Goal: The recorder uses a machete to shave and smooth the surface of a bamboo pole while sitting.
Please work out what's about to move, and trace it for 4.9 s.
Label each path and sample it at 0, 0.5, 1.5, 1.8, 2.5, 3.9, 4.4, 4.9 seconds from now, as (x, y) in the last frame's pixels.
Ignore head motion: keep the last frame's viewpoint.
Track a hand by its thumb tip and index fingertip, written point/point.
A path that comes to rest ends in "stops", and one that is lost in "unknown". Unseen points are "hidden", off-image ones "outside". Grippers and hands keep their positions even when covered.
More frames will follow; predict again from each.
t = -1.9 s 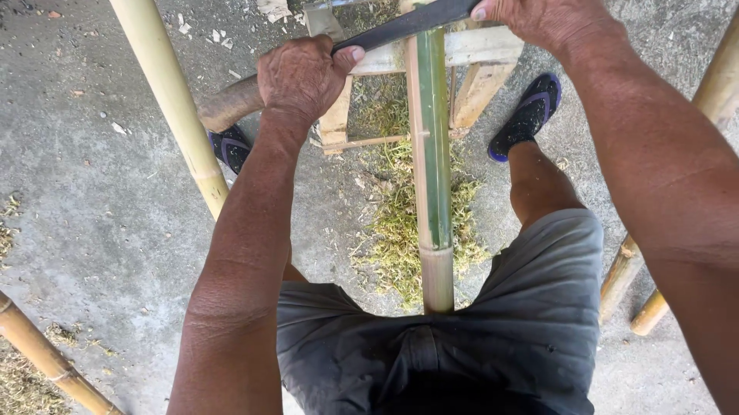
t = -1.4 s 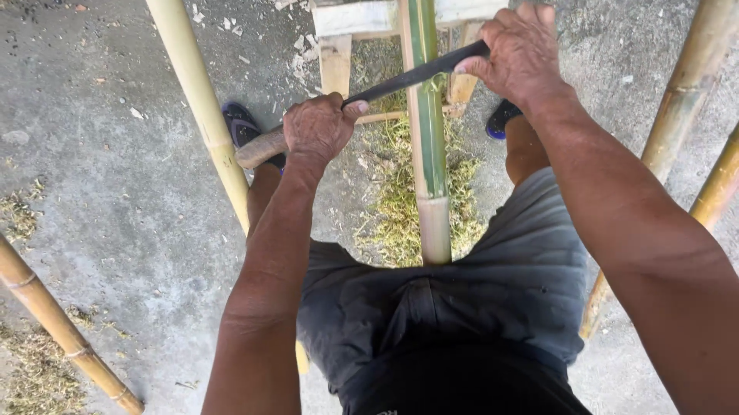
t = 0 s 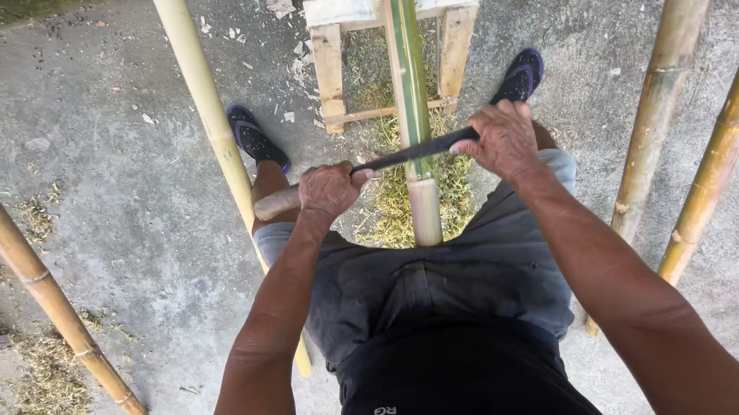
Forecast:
machete with wooden handle: (393, 159) (388, 181) outside outside (345, 6) (372, 178) (344, 10) (357, 99)
left hand: (372, 172)/(350, 182) (358, 191)/(339, 192) outside/(292, 16) (311, 4)/(294, 25) (313, 27)/(297, 52) (345, 186)/(328, 185) (325, 27)/(314, 58) (331, 104)/(311, 130)
right hand: (451, 153)/(475, 138) (459, 177)/(480, 153) unknown

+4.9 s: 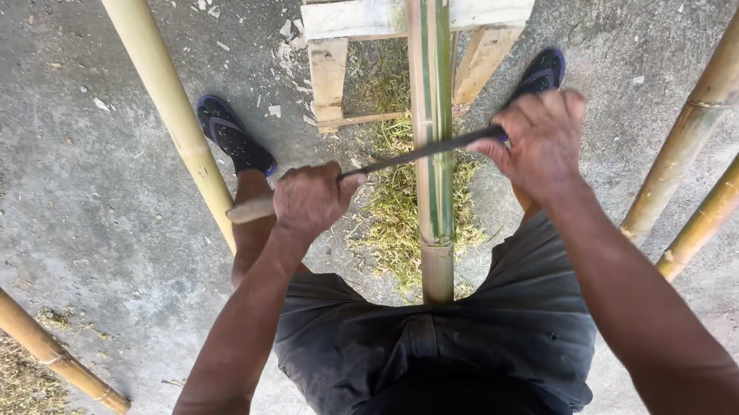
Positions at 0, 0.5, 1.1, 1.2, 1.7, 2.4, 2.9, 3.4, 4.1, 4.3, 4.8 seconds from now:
machete with wooden handle: (393, 161) (382, 47) (400, 140) (396, 87) (405, 201) (401, 79) (407, 216) (397, 89) (394, 131) (396, 125) (395, 140)
left hand: (362, 173)/(331, 186) (356, 78)/(326, 96) (369, 155)/(343, 167) (372, 116)/(345, 132) (385, 210)/(354, 217) (372, 106)/(338, 121) (388, 227)/(355, 234) (370, 108)/(338, 125) (367, 148)/(336, 163) (367, 142)/(336, 155) (370, 157)/(339, 175)
right hand: (468, 137)/(500, 122) (470, 53)/(499, 19) (478, 124)/(506, 110) (490, 69)/(515, 47) (483, 199)/(517, 183) (490, 61)/(518, 38) (483, 209)/(509, 187) (484, 67)/(512, 52) (471, 105)/(509, 82) (475, 103)/(502, 81) (469, 110)/(505, 88)

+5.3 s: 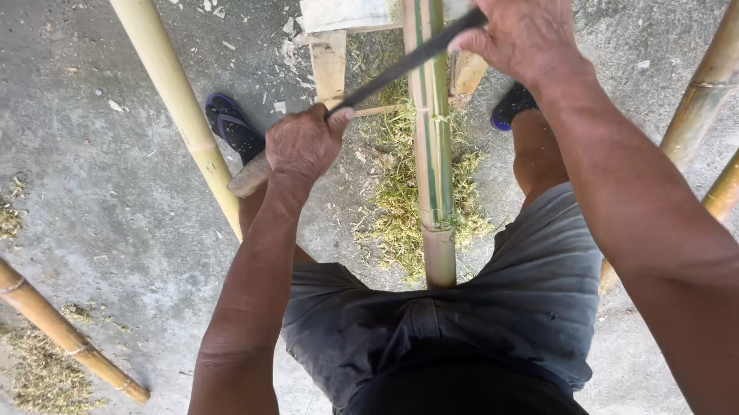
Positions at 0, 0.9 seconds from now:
machete with wooden handle: (375, 84) (387, 150)
left hand: (352, 119)/(322, 140) (355, 171)/(332, 186)
right hand: (456, 54)/(478, 36) (457, 130)/(479, 109)

